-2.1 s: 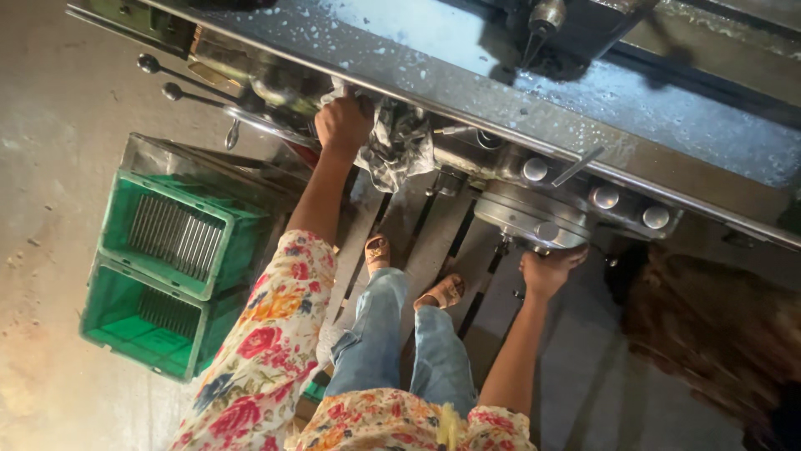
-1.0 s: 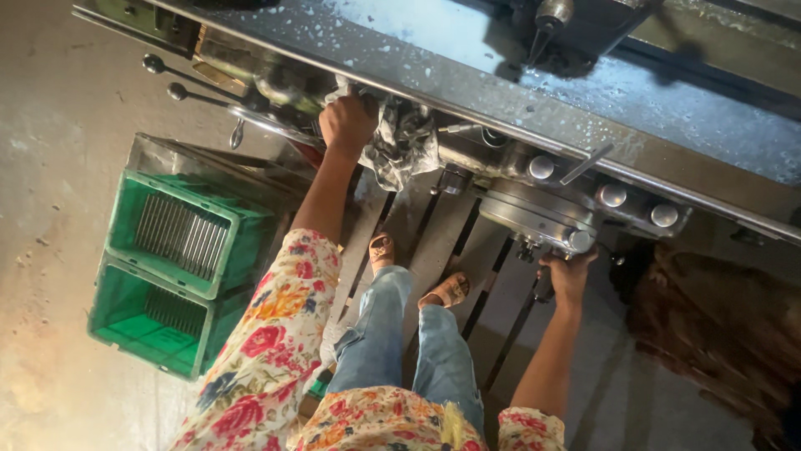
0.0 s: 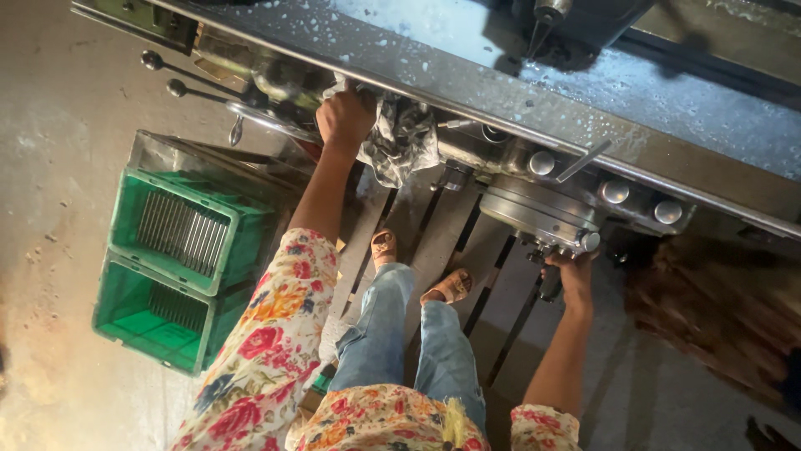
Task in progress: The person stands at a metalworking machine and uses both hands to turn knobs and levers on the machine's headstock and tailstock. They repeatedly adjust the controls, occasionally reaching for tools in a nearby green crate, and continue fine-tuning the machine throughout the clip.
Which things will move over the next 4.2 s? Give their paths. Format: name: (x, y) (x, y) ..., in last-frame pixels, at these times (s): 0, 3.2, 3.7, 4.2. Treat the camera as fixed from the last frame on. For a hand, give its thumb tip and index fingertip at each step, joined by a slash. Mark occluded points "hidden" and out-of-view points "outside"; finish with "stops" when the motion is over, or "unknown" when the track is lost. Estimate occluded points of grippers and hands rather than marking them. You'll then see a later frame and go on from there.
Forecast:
silver handwheel: (541, 214) (527, 234) stops
right hand: (546, 251)/(577, 231) (497, 243)/(488, 248) (564, 266)/(536, 264) (601, 240)/(603, 253)

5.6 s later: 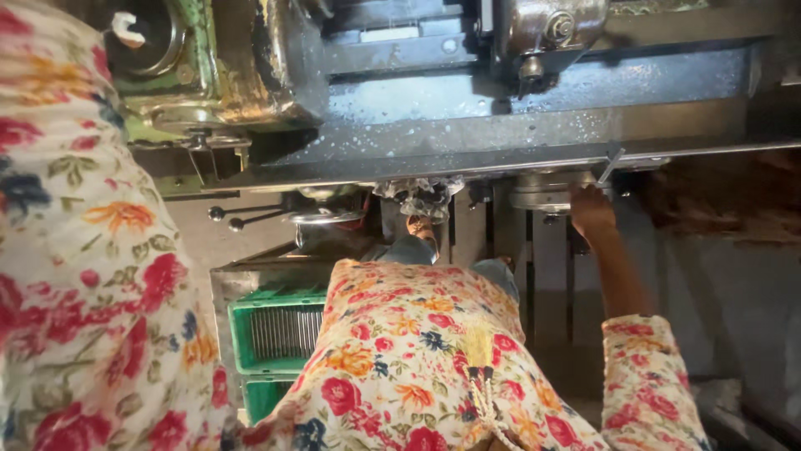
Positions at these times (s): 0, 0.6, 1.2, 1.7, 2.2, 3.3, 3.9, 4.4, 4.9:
silver handwheel: (551, 192) (554, 189) (550, 181) (542, 175) (539, 174) (543, 182) stops
right hand: (571, 189)/(575, 180) (572, 197)/(572, 181) (568, 191)/(565, 171) (565, 192)/(570, 171) (572, 186)/(571, 170) (574, 187)/(576, 165) (574, 191)/(578, 168) (574, 180)/(588, 162) (577, 188)/(583, 166)

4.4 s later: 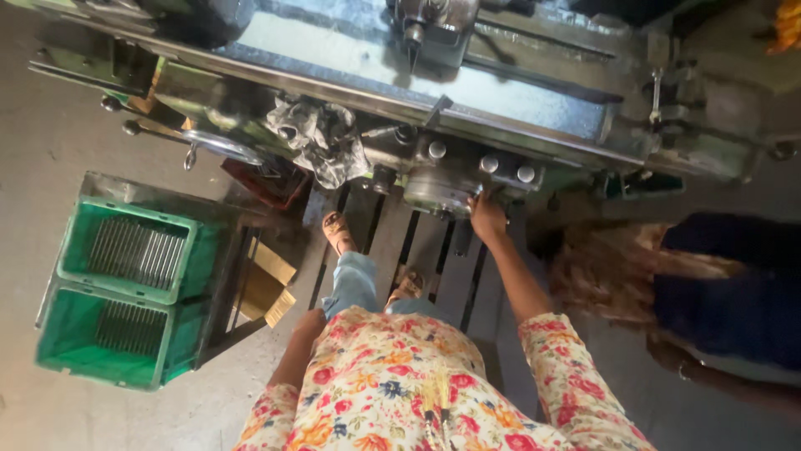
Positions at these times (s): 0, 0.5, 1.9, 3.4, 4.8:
left hand: (332, 311)/(331, 311) (317, 296)/(313, 295) (265, 274)/(272, 282) (172, 311)/(176, 313) outside
right hand: (461, 188)/(479, 179) (466, 201)/(476, 184) (457, 200)/(461, 182) (372, 109)/(386, 95) (549, 4)/(573, 3)

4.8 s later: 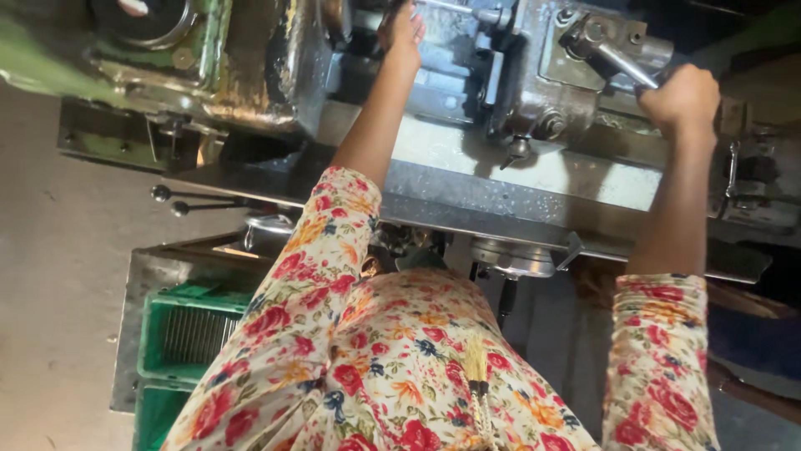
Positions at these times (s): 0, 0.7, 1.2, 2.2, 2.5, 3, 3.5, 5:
steel rod with clamp collar: (444, 8) (406, 69) (351, 146) (289, 241) (351, 237) (369, 248) (384, 278) (373, 287)
flat metal snap gauge: (569, 251) (569, 251) (556, 242) (575, 224) (366, 297) (367, 320) (389, 336) (376, 303)
left hand: outside (414, 17)/(419, 18) (339, 117)/(353, 111) (253, 228)/(278, 223) (319, 219)/(348, 217) (330, 247)/(370, 248) (344, 296)/(393, 286) (341, 271)/(356, 278)
right hand: (636, 87)/(660, 85) (638, 94)/(654, 89) (558, 251)/(549, 226) (568, 224)/(580, 216) (385, 286)/(376, 286) (388, 305)/(383, 311) (398, 323)/(391, 334) (382, 303)/(372, 304)

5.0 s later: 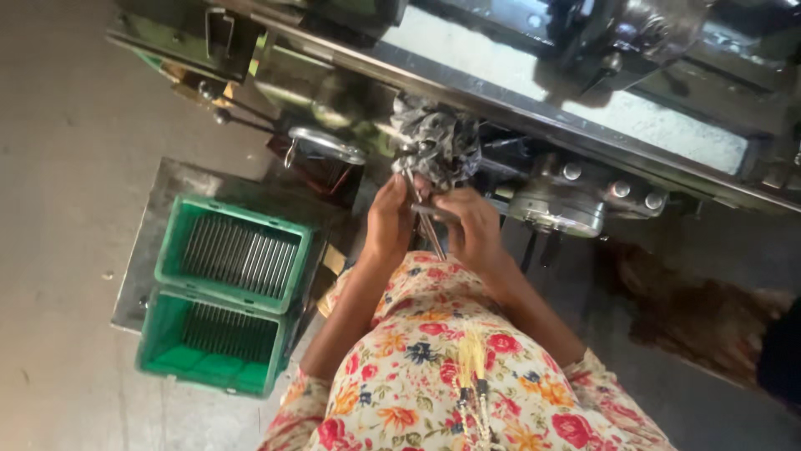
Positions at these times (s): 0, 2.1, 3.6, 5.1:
steel rod with clamp collar: (423, 210) hidden (279, 264) (279, 264)
flat metal snap gauge: (434, 214) hidden (675, 169) (675, 169)
left hand: (400, 176)/(416, 185) (278, 334)/(267, 339) (289, 288)/(272, 306) (284, 291)/(267, 312)
right hand: (446, 208)/(440, 201) (525, 96)/(532, 96) (545, 207)/(536, 192) (544, 203)/(552, 202)

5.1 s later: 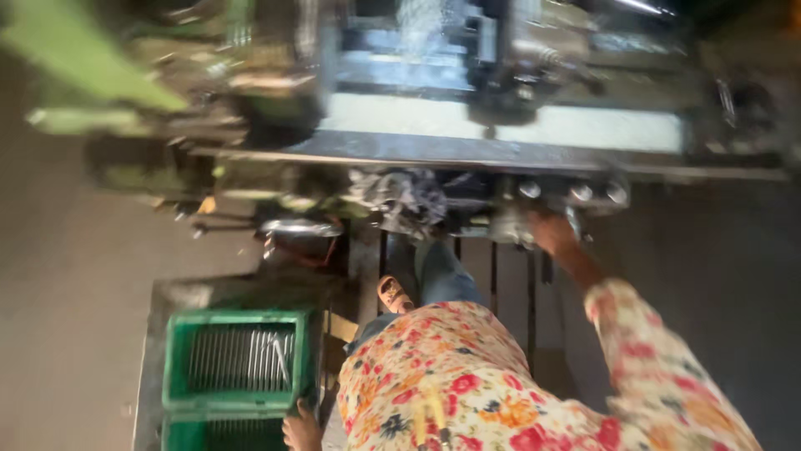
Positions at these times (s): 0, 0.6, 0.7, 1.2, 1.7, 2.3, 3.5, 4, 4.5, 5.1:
left hand: (297, 382)/(286, 410) (286, 380)/(275, 413) (290, 379)/(279, 410) (293, 390)/(276, 416) (290, 391)/(271, 420) (292, 389)/(272, 421) (296, 386)/(283, 409) (301, 384)/(287, 410) (305, 383)/(291, 409) (305, 378)/(291, 402)
right hand: (526, 222)/(533, 218) (529, 223)/(534, 224) (539, 219)/(542, 223) (548, 221)/(551, 225) (548, 227)/(555, 228) (552, 225)/(562, 231) (503, 215)/(507, 189) (518, 225)/(525, 218) (525, 217)/(531, 217) (531, 213)/(539, 207)

